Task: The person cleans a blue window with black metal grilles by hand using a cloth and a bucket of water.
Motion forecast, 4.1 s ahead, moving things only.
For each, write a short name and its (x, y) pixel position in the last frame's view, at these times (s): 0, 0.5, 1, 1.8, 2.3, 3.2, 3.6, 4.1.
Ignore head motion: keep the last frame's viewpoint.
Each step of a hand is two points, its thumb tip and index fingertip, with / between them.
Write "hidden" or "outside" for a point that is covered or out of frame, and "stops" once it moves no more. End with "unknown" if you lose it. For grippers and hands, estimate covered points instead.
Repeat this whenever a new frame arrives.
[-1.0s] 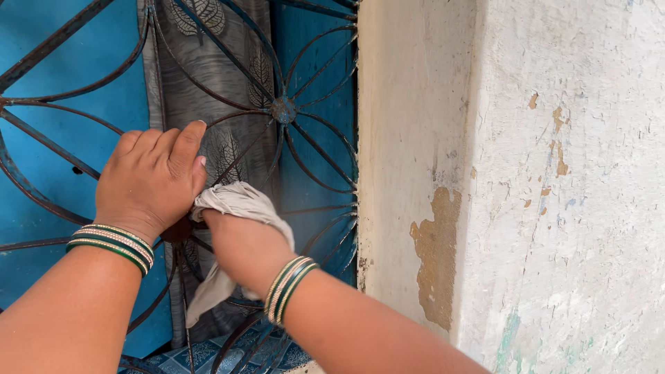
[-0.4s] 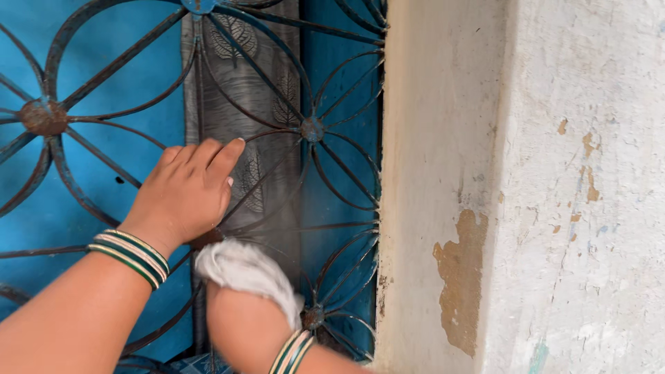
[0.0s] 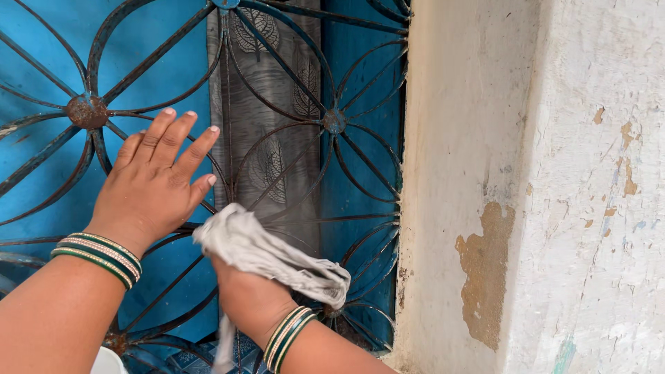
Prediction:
light grey cleaning cloth: (265, 249) (354, 162) (358, 140) (347, 134) (347, 115) (369, 68) (387, 75) (402, 58)
left hand: (211, 179)/(212, 127) (231, 139)/(240, 111) (310, 140)/(316, 91) (297, 134)/(305, 85) (295, 135)/(300, 86) (295, 133)/(301, 84) (293, 133)/(296, 84) (283, 134)/(287, 83)
right hand: (228, 265)/(215, 230) (329, 188)/(321, 154) (344, 176)/(341, 138) (331, 156)/(328, 132) (333, 144)/(328, 116) (367, 103)/(354, 92) (366, 99)/(357, 90) (379, 81)/(374, 77)

